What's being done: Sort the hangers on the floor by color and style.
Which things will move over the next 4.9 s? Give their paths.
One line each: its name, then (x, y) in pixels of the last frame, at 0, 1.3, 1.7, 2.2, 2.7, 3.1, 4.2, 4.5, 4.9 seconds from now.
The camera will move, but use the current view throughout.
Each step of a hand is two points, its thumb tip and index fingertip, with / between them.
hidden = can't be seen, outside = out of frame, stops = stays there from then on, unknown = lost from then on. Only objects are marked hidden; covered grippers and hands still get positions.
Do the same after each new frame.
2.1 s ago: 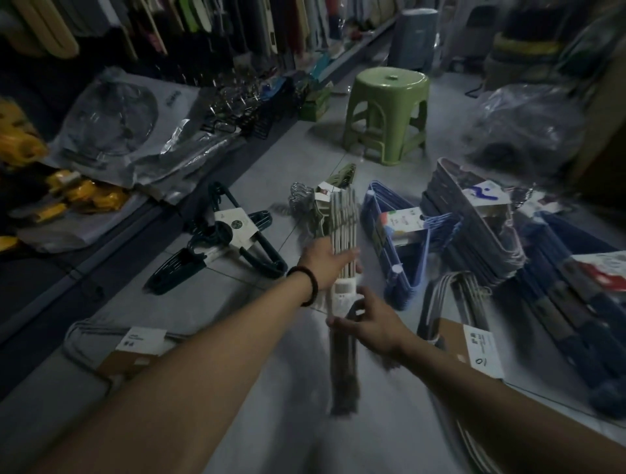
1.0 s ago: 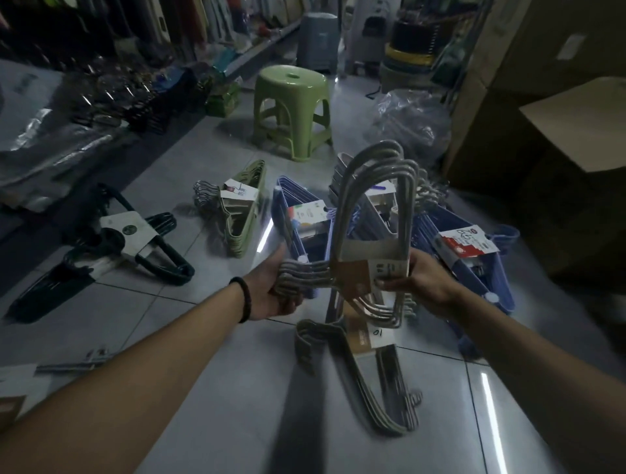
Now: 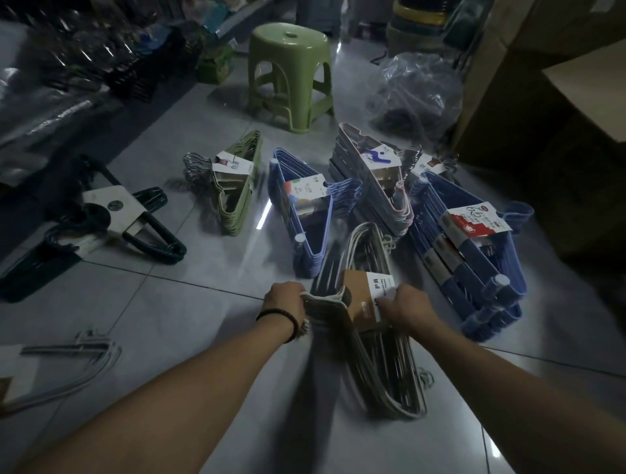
grey hanger bundle with brown and white sleeve: (18, 374) (63, 372) (178, 316) (235, 228) (280, 187) (369, 237) (374, 308) (376, 286) (376, 286)
left hand: (294, 296)/(302, 303) (143, 395)/(146, 388) (208, 380)/(218, 371) (209, 264)/(197, 236) (262, 144)/(257, 147) (314, 264)/(302, 258) (297, 280)/(293, 269) (181, 275)/(177, 263) (169, 275)/(154, 241)
right hand: (378, 297)/(390, 304) (166, 332)/(188, 322) (220, 343)/(229, 345) (279, 204)/(265, 245) (288, 179)/(293, 171) (385, 218)/(380, 237) (344, 258)/(356, 245) (241, 276)/(251, 261) (212, 287)/(229, 261)

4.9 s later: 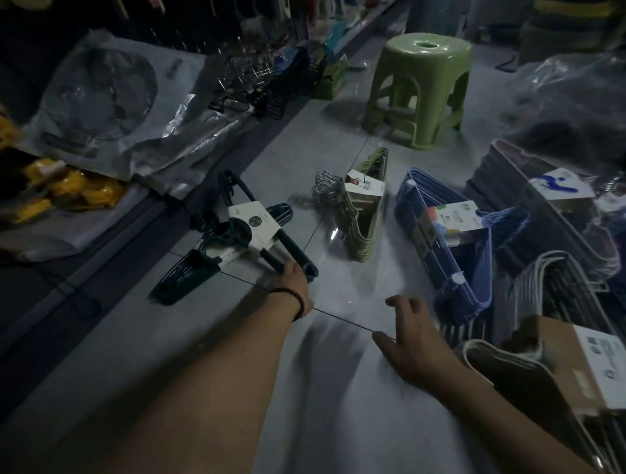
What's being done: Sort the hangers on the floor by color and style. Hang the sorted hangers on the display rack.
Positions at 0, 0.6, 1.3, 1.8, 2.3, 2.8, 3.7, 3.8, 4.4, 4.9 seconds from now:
dark green plastic hanger bundle: (254, 223) (327, 312) (370, 350) (375, 356) (365, 367) (365, 367) hidden hidden outside hidden
dark green plastic hanger bundle: (221, 254) (221, 254) (271, 285) (256, 272) (307, 271) (355, 364) (351, 351) (348, 354) outside hidden
left hand: (307, 300)/(293, 262) (326, 429)/(345, 404) (292, 341)/(280, 367) (260, 320)/(250, 321) (306, 361)/(299, 353) (308, 368)/(303, 383) (289, 335)/(294, 327) (287, 344)/(293, 336) (219, 455)/(251, 344) unknown
right hand: (374, 330)/(387, 301) (359, 378)/(375, 363) (393, 412)/(382, 412) (385, 417)/(383, 397) (372, 338)/(375, 338) (375, 393)/(386, 389) (369, 365)/(367, 382) (362, 364)/(362, 389) outside/(442, 464) unknown

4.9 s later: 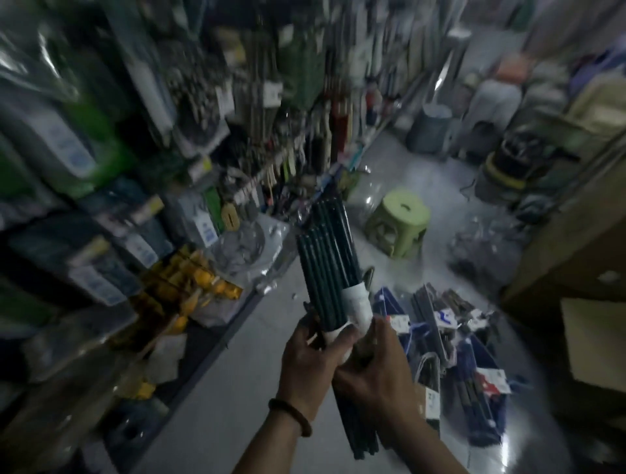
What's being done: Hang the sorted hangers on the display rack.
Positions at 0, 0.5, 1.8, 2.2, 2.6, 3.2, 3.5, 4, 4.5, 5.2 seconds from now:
dark green plastic hanger bundle: (355, 301) (351, 173) (377, 41) (379, 21) outside outside outside outside outside outside
dark green plastic hanger bundle: (330, 318) (320, 188) (351, 24) (345, 18) outside outside outside outside outside outside
left hand: (362, 322)/(352, 307) (356, 178)/(297, 160) outside outside outside outside outside outside outside outside
right hand: (316, 350)/(340, 321) (321, 257)/(346, 212) outside outside outside outside outside outside outside outside

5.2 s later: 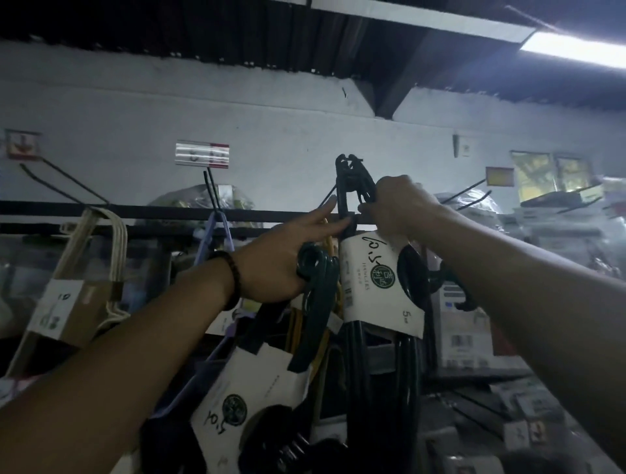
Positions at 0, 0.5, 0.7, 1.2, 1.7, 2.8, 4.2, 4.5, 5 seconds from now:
dark green plastic hanger bundle: (381, 285) (365, 284) (360, 283) (328, 297) (331, 298) hidden hidden hidden hidden
dark green plastic hanger bundle: (246, 406) (223, 387) (222, 391) (240, 390) (268, 376) (343, 282) (319, 309) (323, 320) hidden
left hand: (318, 282)/(347, 215) (284, 265)/(341, 218) (289, 273)/(338, 230) (277, 272)/(311, 251) (283, 254)/(301, 236) (336, 242)/(324, 192) (312, 304)/(309, 298) (174, 386)/(173, 388) unknown
right hand: (359, 210)/(378, 210) (361, 221)/(373, 220) (359, 227)/(365, 225) (342, 245)/(344, 249) (339, 227)/(351, 239) (360, 204)/(369, 213) (315, 259)/(315, 271) (254, 349)/(256, 357) unknown

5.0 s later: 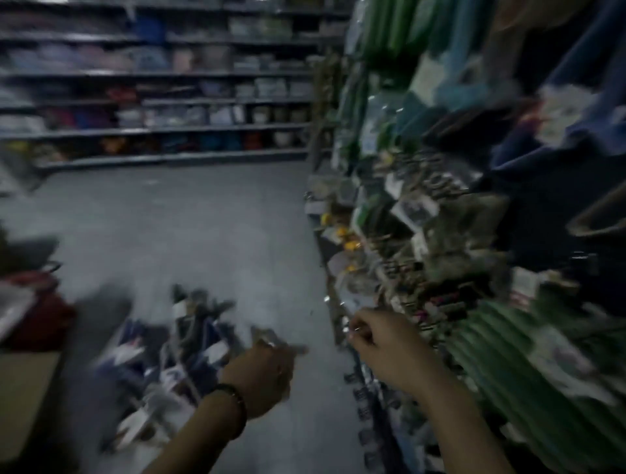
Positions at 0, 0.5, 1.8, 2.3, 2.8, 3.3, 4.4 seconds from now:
olive green wire hanger bundle: hidden (212, 330) (263, 352) (265, 336) (263, 272) (262, 202) (463, 287)
olive green wire hanger bundle: hidden hidden hidden (264, 349) (261, 285) (258, 210) (428, 252)
left hand: (293, 362)/(290, 369) (194, 380)/(197, 381) (264, 373)/(261, 375) (261, 357)/(262, 358) (255, 298)/(257, 296) (250, 184)/(252, 196) (520, 170)/(515, 237)
right hand: (348, 330)/(358, 340) (236, 356)/(244, 360) (271, 366)/(272, 368) (272, 353)/(274, 354) (263, 276)/(263, 285) (267, 206)/(266, 208) (564, 233)/(560, 249)

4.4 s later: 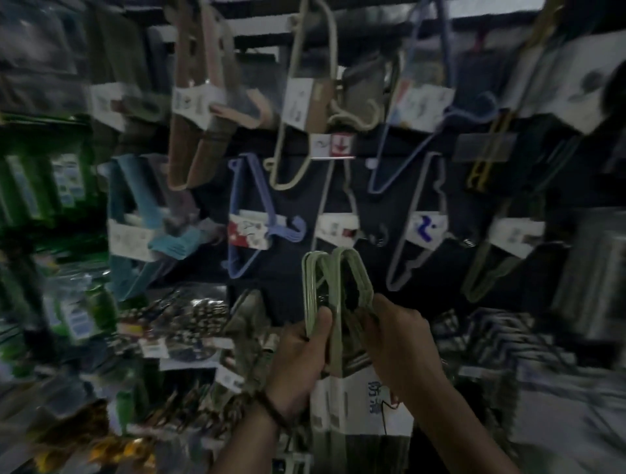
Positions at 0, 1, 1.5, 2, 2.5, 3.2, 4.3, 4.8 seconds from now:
olive green wire hanger bundle: (370, 403) outside outside outside (597, 261) (541, 236) hidden hidden
olive green wire hanger bundle: (325, 403) (481, 323) (516, 286) (544, 280) (531, 290) (531, 293) (615, 269) (572, 246)
left hand: (335, 304)/(346, 336) (536, 245)/(569, 226) (600, 224)/outside (582, 213)/outside (568, 214)/(615, 192) (560, 202)/(559, 203) (583, 225)/(621, 167) (574, 256)/(571, 208)
right hand: (361, 314)/(371, 325) outside outside outside (590, 194)/(600, 193) (558, 207)/(555, 214) outside (593, 215)/(596, 209)

